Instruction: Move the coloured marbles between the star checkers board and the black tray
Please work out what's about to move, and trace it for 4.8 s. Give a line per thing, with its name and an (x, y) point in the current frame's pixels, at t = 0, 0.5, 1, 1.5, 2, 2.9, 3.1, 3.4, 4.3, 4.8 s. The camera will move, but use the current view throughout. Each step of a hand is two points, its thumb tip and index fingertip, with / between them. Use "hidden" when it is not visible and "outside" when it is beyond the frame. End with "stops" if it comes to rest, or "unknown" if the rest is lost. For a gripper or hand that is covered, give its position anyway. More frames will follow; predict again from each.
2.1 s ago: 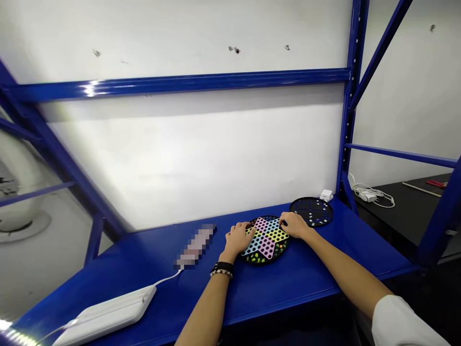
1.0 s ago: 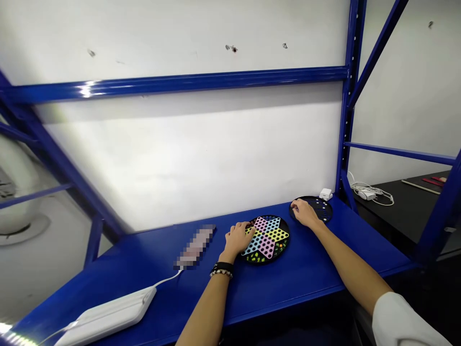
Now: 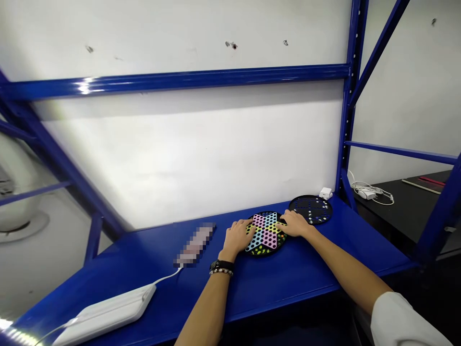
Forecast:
red marble: hidden hidden hidden (188, 292) hidden hidden hidden (163, 275) hidden hidden
red marble: hidden hidden hidden hidden (237, 256) (237, 256) (237, 256) (242, 255) (257, 254) (252, 262)
left hand: (254, 227)/(254, 221) (253, 225)/(247, 226) (250, 225)/(245, 230) (244, 220)/(245, 226) (174, 300)/(180, 291) (165, 270)/(164, 271) (161, 273)/(165, 274) (166, 277)/(173, 273) (249, 244)/(250, 243) (243, 227)/(244, 229)
right hand: (276, 226)/(280, 221) (279, 224)/(284, 224) (280, 225)/(284, 223) (280, 225)/(284, 224) (282, 226)/(285, 226) (281, 226)/(285, 225) (273, 225)/(276, 221) (249, 269)/(249, 258) (263, 262)/(260, 265) (260, 267)/(255, 270)

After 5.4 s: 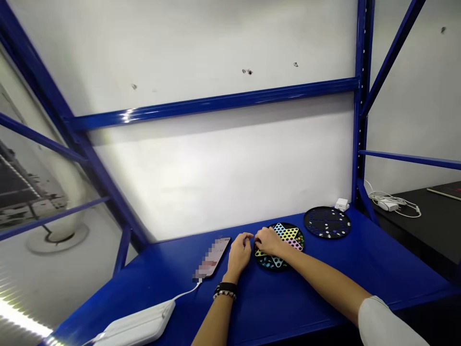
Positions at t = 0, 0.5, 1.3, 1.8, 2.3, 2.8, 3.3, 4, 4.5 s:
left hand: (248, 239)/(253, 238) (254, 242)/(257, 239) (257, 243)/(261, 237) stops
right hand: (258, 241)/(256, 244) (255, 253)/(253, 241) (257, 254)/(257, 243) (295, 234)/(298, 230) (294, 235)/(300, 234) (295, 233)/(298, 236) (299, 234)/(301, 242) stops

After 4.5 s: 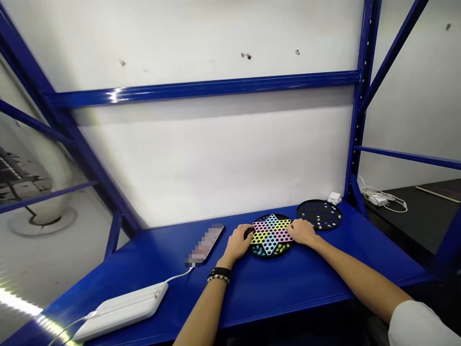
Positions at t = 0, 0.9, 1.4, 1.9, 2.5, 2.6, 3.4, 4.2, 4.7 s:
round star checkers board: (271, 235) (271, 235) (271, 235) (271, 235) (271, 235) (271, 235) (279, 247) stops
left hand: (251, 233)/(254, 228) (251, 233)/(254, 228) (251, 233)/(254, 229) (251, 233)/(254, 228) (251, 232)/(254, 228) (251, 233)/(253, 228) (261, 237)/(261, 237) (262, 235)/(259, 247) (256, 227)/(253, 243)
right hand: (291, 225)/(293, 234) (297, 213)/(300, 217) (287, 227)/(291, 235) (285, 225)/(291, 236) (302, 213)/(306, 214) (290, 221)/(293, 221) (284, 228)/(292, 235) (285, 228)/(293, 235) (283, 225)/(293, 231)

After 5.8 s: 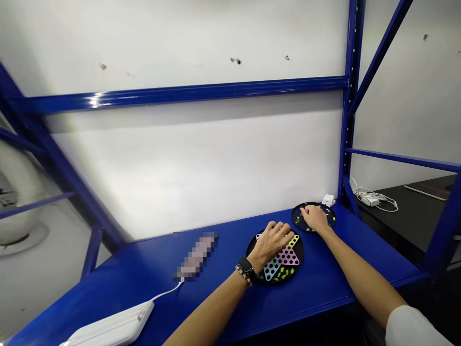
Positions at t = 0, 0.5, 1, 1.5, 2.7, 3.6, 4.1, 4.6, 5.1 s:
left hand: (283, 235)/(289, 236) (256, 261)/(251, 265) (270, 267)/(263, 266) (269, 268)/(266, 270) (267, 269)/(266, 269) (263, 266)/(263, 275) (260, 265)/(259, 273) (302, 222)/(297, 225) (301, 223)/(298, 216)
right hand: (302, 209)/(307, 218) (299, 215)/(304, 218) (287, 226)/(292, 227) (282, 230)/(287, 232) (282, 232)/(286, 234) (261, 262)/(268, 267) (268, 270)/(267, 272) (304, 213)/(307, 214) (302, 210)/(304, 212)

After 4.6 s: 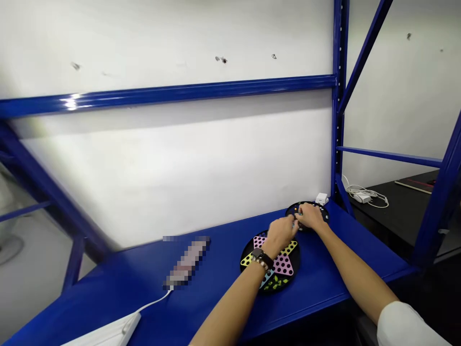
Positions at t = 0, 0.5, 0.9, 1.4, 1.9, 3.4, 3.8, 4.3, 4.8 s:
round star checkers board: (270, 259) (270, 259) (270, 259) (270, 259) (270, 259) (261, 262) stops
left hand: (294, 223)/(290, 226) (294, 223)/(291, 216) (253, 236)/(253, 235) (250, 236)/(251, 238) (251, 241)/(254, 240) (268, 247)/(265, 234) stops
right hand: (297, 213)/(300, 215) (295, 211)/(297, 213) (271, 230)/(273, 231) (316, 250)/(315, 240) (302, 221)/(302, 218) (269, 244)/(272, 236) (270, 238)/(273, 240) (274, 234)/(282, 244) (273, 228)/(280, 241)

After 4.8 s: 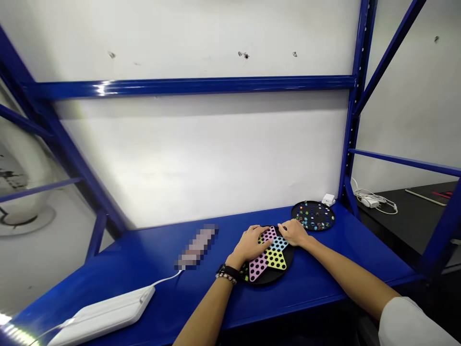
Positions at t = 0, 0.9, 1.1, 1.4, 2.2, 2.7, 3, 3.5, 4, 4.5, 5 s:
round star checkers board: (267, 254) (267, 254) (267, 254) (267, 254) (267, 254) (267, 254) (267, 254) (266, 254) (276, 239) stops
blue marble: hidden (294, 236) (293, 235) (294, 224) hidden hidden hidden hidden hidden hidden hidden
left hand: (272, 240)/(269, 227) (272, 239)/(269, 227) (271, 239)/(269, 227) (271, 239)/(269, 227) (272, 239)/(269, 227) (271, 239)/(269, 228) (270, 239)/(269, 228) (265, 232)/(267, 227) (256, 229)/(258, 230) (258, 233)/(256, 231) (260, 232)/(259, 237)
right hand: (279, 223)/(284, 236) (301, 214)/(302, 215) (296, 235)/(292, 234) (298, 226)/(294, 227) (279, 232)/(280, 236) (277, 230)/(284, 239) (287, 212)/(291, 220) (278, 232)/(275, 231) (282, 228)/(288, 227) stops

